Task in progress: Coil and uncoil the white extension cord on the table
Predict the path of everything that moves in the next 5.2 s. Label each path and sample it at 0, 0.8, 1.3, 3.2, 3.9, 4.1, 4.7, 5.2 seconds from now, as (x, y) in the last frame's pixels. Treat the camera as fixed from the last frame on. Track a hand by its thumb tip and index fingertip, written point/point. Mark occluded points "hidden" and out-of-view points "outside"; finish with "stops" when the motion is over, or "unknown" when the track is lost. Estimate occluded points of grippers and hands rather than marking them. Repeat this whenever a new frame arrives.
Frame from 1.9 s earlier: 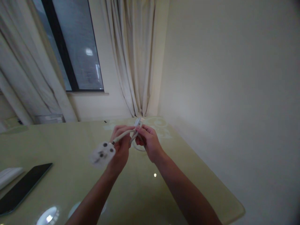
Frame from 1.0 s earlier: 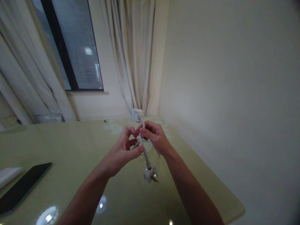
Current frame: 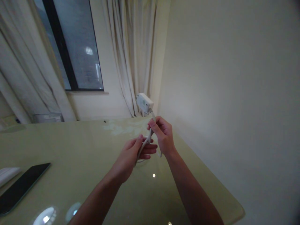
white extension cord with power strip: (149, 137) (137, 132) (134, 130) (128, 147) (136, 162) (140, 161) (139, 159) (139, 158)
left hand: (146, 133)/(152, 142) (128, 125)/(126, 125) (120, 124)/(118, 123) unknown
right hand: (150, 121)/(150, 127) (149, 121)/(145, 129) (144, 125)/(143, 127) (201, 113)/(198, 119) (146, 135)/(147, 129) (141, 133)/(145, 128) (140, 130)/(142, 126) (136, 128)/(139, 129)

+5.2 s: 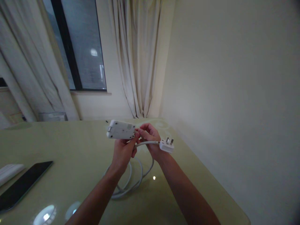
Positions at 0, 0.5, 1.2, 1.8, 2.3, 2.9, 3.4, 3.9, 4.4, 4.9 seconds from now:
white extension cord with power strip: (140, 160) (128, 156) (129, 154) (126, 158) (120, 162) (117, 166) (130, 163) (132, 146) (143, 146) (144, 146)
left hand: (140, 132)/(138, 136) (120, 125)/(122, 127) (126, 127)/(126, 131) (126, 129)/(123, 132) (124, 131)/(123, 135) (105, 128)/(105, 127) (90, 125)/(91, 123) (91, 123)/(95, 126) (120, 120)/(122, 134) (124, 123)/(125, 137)
right hand: (138, 130)/(141, 130) (130, 138)/(132, 131) (136, 136)/(134, 136) (130, 141)/(132, 144) (126, 156)/(120, 154) (126, 155)/(123, 155) (137, 147)/(137, 145) (150, 123)/(146, 125) (158, 124)/(159, 128) (163, 122)/(164, 127)

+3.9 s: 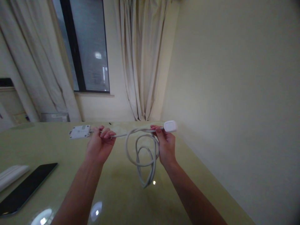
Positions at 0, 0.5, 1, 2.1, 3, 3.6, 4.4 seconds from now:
white extension cord with power strip: (139, 150) (149, 150) (150, 150) (154, 155) (153, 162) (152, 162) (152, 165)
left hand: (98, 126)/(102, 129) (129, 124)/(130, 138) (133, 127)/(133, 141) (142, 147)/(140, 156) (137, 161)/(135, 165) (137, 161)/(138, 166) (143, 166)/(141, 167)
right hand: (157, 127)/(153, 129) (163, 128)/(163, 131) (168, 126)/(168, 131) (170, 121)/(167, 125) (166, 122)/(161, 128) (168, 123)/(164, 128) (169, 122)/(165, 128)

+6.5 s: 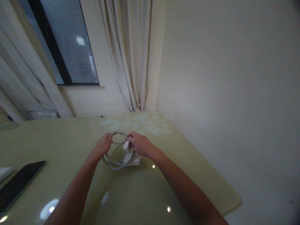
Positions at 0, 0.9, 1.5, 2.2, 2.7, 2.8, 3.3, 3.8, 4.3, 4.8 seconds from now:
white extension cord with power strip: (123, 153) (91, 144) (81, 144) (83, 143) (90, 145) (94, 145) (122, 151) (121, 149) (122, 147) (121, 150)
left hand: (111, 134)/(113, 139) (103, 156)/(112, 149) (133, 159)/(141, 156) (90, 148)/(77, 143) (102, 148)/(100, 151) (105, 148)/(104, 155) (117, 151)/(117, 157) (124, 158)/(124, 155) (127, 159)/(126, 152) (118, 149)/(110, 142)
right hand: (131, 144)/(124, 142) (137, 156)/(133, 151) (127, 169)/(123, 164) (129, 155)/(128, 146) (130, 153)/(129, 146) (131, 151)/(130, 145) (132, 150)/(130, 148) (132, 152)/(129, 151) (145, 138)/(141, 140) (145, 137)/(145, 139)

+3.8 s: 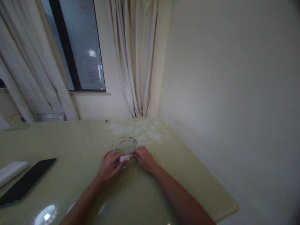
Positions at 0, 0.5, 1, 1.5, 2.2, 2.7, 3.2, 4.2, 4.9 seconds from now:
white extension cord with power strip: (124, 152) (125, 149) (124, 152) (120, 162) (121, 158) (127, 163) (127, 163) (123, 165) (125, 163)
left hand: (126, 160)/(126, 158) (129, 162)/(128, 155) (121, 150)/(114, 144) (113, 151)/(114, 147) (110, 149)/(111, 147) (122, 157)/(125, 153) (125, 164)/(125, 150) (133, 176)/(131, 154) (132, 171)/(136, 152)
right hand: (133, 156)/(131, 154) (146, 142)/(142, 144) (146, 141)/(146, 143) (142, 144)/(142, 144) (142, 144)/(151, 139) (140, 145)/(142, 144) (133, 153)/(133, 147) (132, 155)/(136, 147) (137, 146)/(137, 141)

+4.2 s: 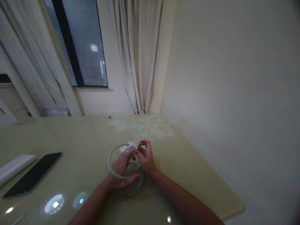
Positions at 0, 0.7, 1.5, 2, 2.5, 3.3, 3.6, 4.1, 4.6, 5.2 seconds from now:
white extension cord with power strip: (127, 161) (129, 160) (138, 152) (143, 143) (139, 144) (150, 158) (147, 134) (141, 126) (134, 132) (130, 135)
left hand: (137, 172)/(134, 151) (135, 167)/(139, 149) (127, 154)/(128, 144) (146, 147)/(148, 151) (139, 142)/(140, 136) (144, 155)/(143, 155) (138, 135)/(136, 138) (125, 117)/(134, 121) (130, 119)/(133, 121) (133, 122)/(135, 118)
right hand: (135, 152)/(140, 144) (140, 143)/(140, 138) (166, 111)/(166, 109) (169, 110)/(171, 109) (159, 110)/(151, 109) (177, 107)/(166, 104) (189, 107)/(178, 109) (189, 110)/(180, 126) (143, 120)/(137, 119) (144, 121)/(141, 112)

